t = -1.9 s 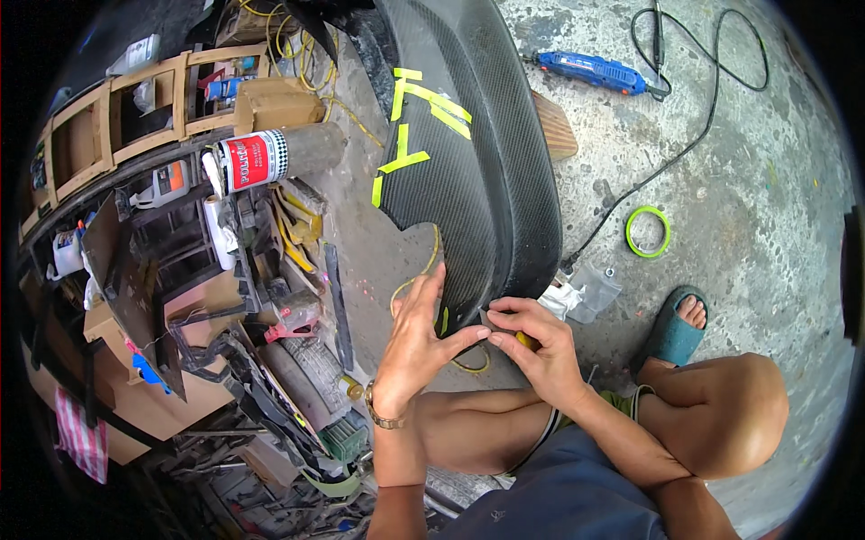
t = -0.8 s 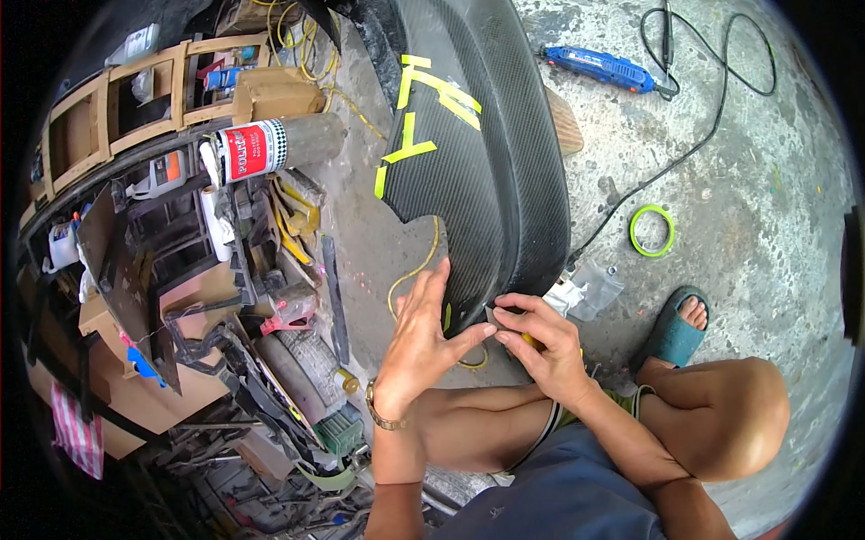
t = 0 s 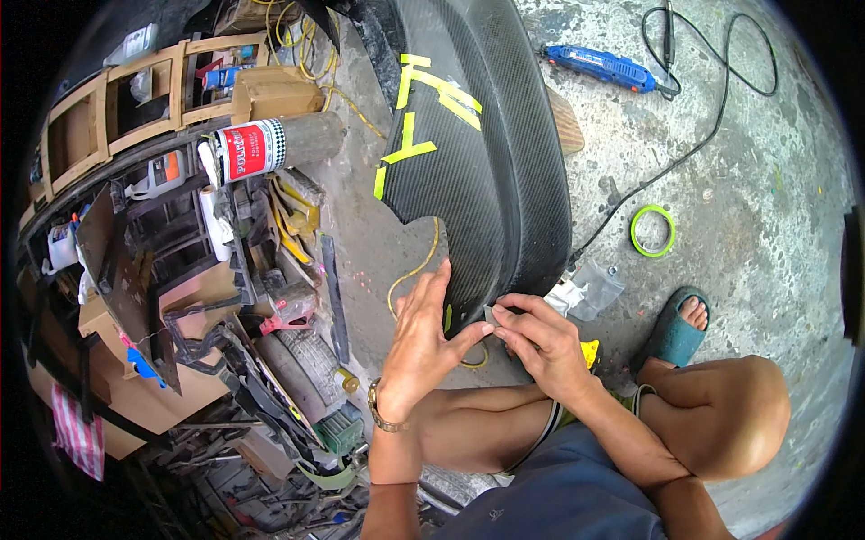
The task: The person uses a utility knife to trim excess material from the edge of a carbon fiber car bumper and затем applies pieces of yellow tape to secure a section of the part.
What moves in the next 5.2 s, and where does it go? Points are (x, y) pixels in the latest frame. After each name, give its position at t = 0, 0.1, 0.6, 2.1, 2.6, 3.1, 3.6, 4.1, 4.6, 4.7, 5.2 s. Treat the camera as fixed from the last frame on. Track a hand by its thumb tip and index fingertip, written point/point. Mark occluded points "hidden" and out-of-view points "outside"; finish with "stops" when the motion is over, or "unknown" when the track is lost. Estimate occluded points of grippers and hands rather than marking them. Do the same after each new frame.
left hand: (488, 327)/(444, 260) (490, 328)/(445, 260) (477, 287)/(444, 260) (492, 331)/(445, 261) (490, 328)/(445, 261) (491, 327)/(446, 259) (469, 290)/(443, 259) (490, 329)/(446, 260) (489, 328)/(444, 261) (489, 329)/(444, 261) (492, 320)/(447, 260)
right hand: (498, 333)/(494, 311) (499, 331)/(494, 311) (514, 320)/(514, 303) unknown

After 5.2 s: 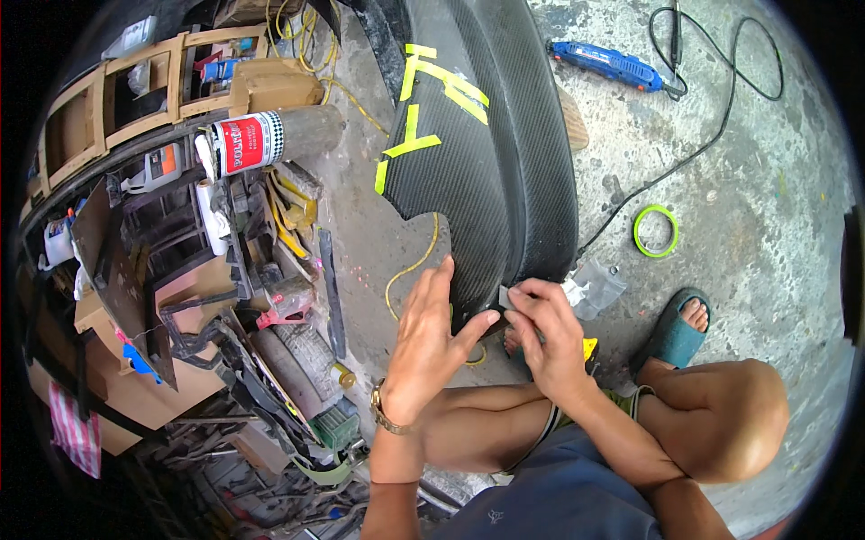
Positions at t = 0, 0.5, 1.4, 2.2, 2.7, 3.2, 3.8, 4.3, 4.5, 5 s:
yellow utility knife: (546, 324) (547, 331) (550, 337) (546, 326) (554, 321) (561, 331) (550, 354) (607, 306) (616, 317) (543, 393)
left hand: (493, 320)/(448, 258) (477, 301)/(446, 261) (483, 320)/(446, 258) (484, 325)/(446, 255) (486, 301)/(447, 258) (414, 276)/(411, 266) (366, 330)/(357, 349) (425, 360)/(404, 322) (408, 364)/(385, 328) (459, 437)/(429, 420)
right hand: (507, 320)/(511, 298) (517, 310)/(511, 300) (506, 315)/(506, 304) (505, 315)/(504, 314) (524, 292)/(521, 293) (556, 277)/(550, 267) (527, 339)/(527, 330) (552, 302)/(586, 202) (555, 327)/(557, 228) (512, 408)/(508, 378)

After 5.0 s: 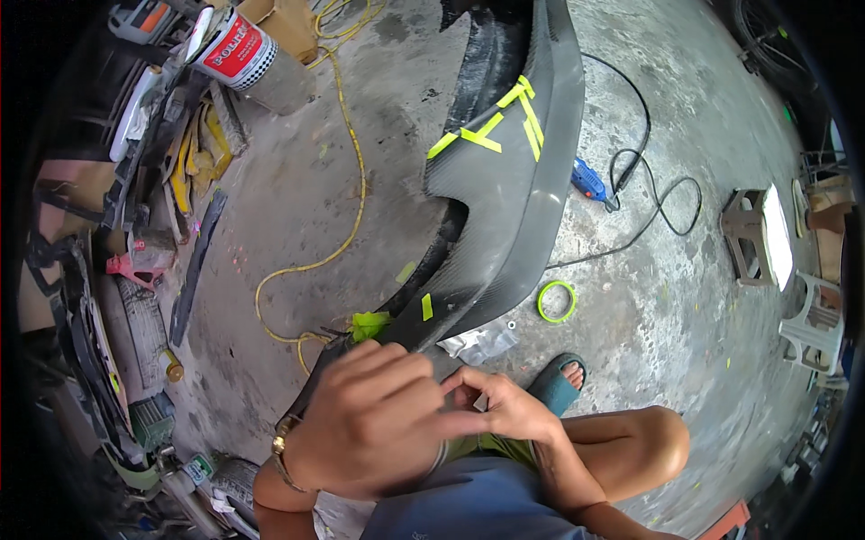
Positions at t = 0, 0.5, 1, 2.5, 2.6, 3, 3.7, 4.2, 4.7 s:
yellow utility knife: (480, 404) (489, 407) (499, 411) (522, 382) (524, 382) (541, 378) (520, 366) (502, 366) (503, 344)
left hand: (462, 420)/(427, 401) (479, 423)/(469, 422) (456, 379)/(438, 383) (512, 225)/(540, 219) (515, 218)/(548, 213) (509, 260)/(540, 252) (506, 331)/(513, 313) (460, 289)/(449, 307) (435, 313)/(411, 241)
right hand: (444, 418)/(440, 388) (454, 422)/(452, 398) (485, 384)/(471, 397) (515, 346)/(504, 353) (517, 346)/(507, 355) (537, 347)/(523, 352) (511, 346)/(502, 331) (493, 343)/(480, 326) (490, 297)/(472, 309)

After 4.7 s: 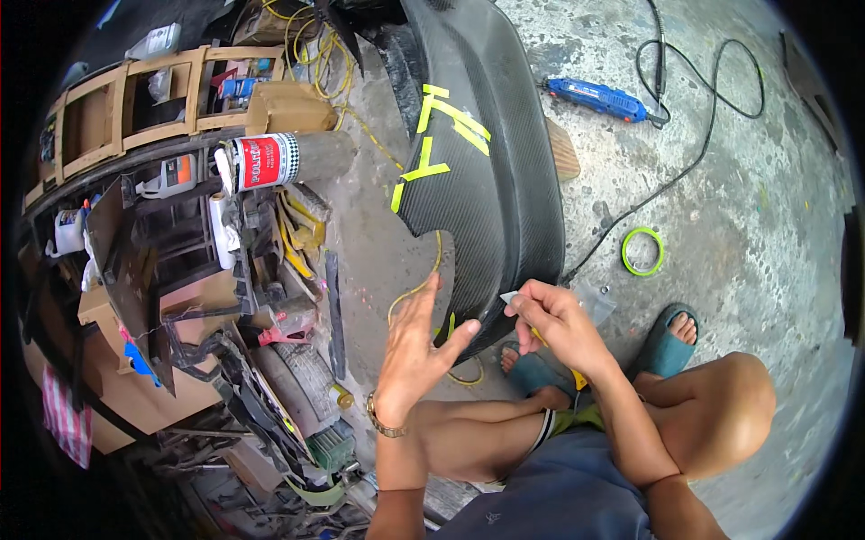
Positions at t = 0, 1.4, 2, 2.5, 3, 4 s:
right hand: (516, 297)/(507, 310) (496, 315)/(496, 328) (499, 317)/(500, 318) (502, 319)/(501, 313) (498, 333)/(501, 316) (495, 334)/(489, 318)

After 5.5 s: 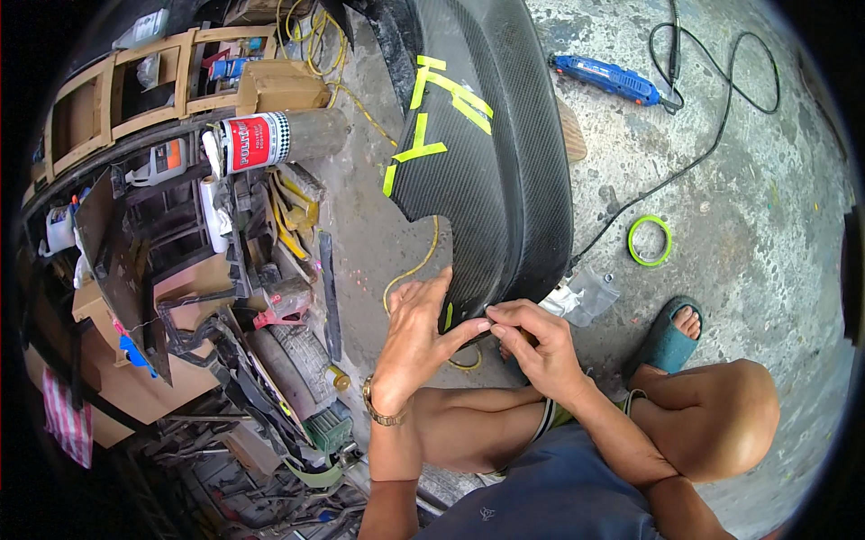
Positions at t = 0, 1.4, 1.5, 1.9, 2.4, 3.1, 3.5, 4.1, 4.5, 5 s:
yellow utility knife: (532, 340) (539, 335) (540, 334) (554, 327) (537, 332) (544, 324) (530, 331) stops
left hand: (485, 325)/(444, 267) (479, 324)/(444, 269) (480, 324)/(444, 269) (482, 323)/(445, 271) (484, 325)/(445, 267) (488, 316)/(447, 267) (473, 290)/(448, 272) (487, 321)/(450, 268) stops
right hand: (494, 329)/(492, 314) (500, 326)/(494, 310) (498, 326)/(493, 309) (501, 328)/(494, 312) (498, 330)/(492, 314) (513, 310)/(517, 293) (525, 301)/(514, 296) (505, 308)/(504, 307) stops

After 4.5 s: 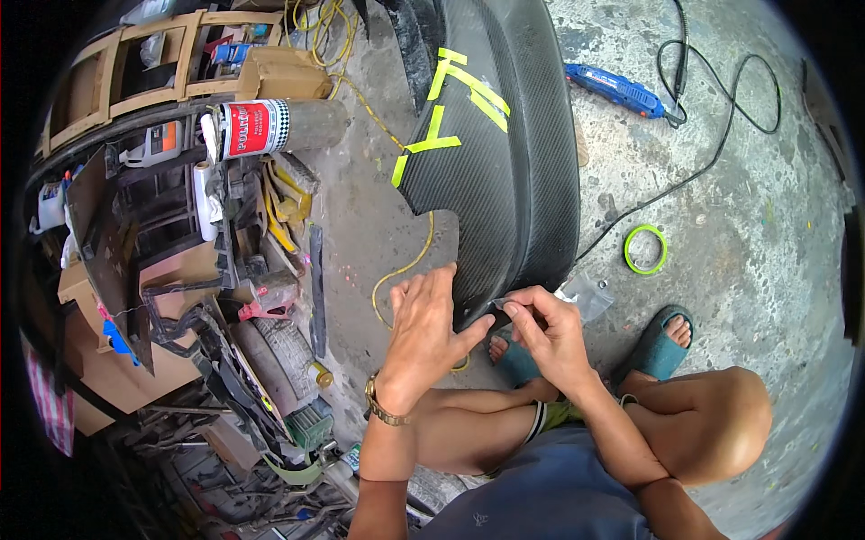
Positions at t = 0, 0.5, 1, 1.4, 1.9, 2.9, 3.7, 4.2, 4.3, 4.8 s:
left hand: (487, 320)/(450, 265) (486, 319)/(448, 266) (484, 321)/(448, 266) (486, 320)/(451, 265) (485, 321)/(450, 267) (489, 310)/(454, 265) (470, 292)/(447, 267) (469, 318)/(443, 268) (471, 322)/(448, 267) (475, 327)/(445, 269)
right hand: (508, 304)/(507, 304) (506, 306)/(504, 305) (507, 305)/(504, 303) (508, 305)/(506, 304) (506, 308)/(505, 306) (531, 289)/(522, 297) (513, 309)/(525, 303) (499, 321)/(513, 305) (502, 326)/(512, 305) (492, 332)/(495, 318)

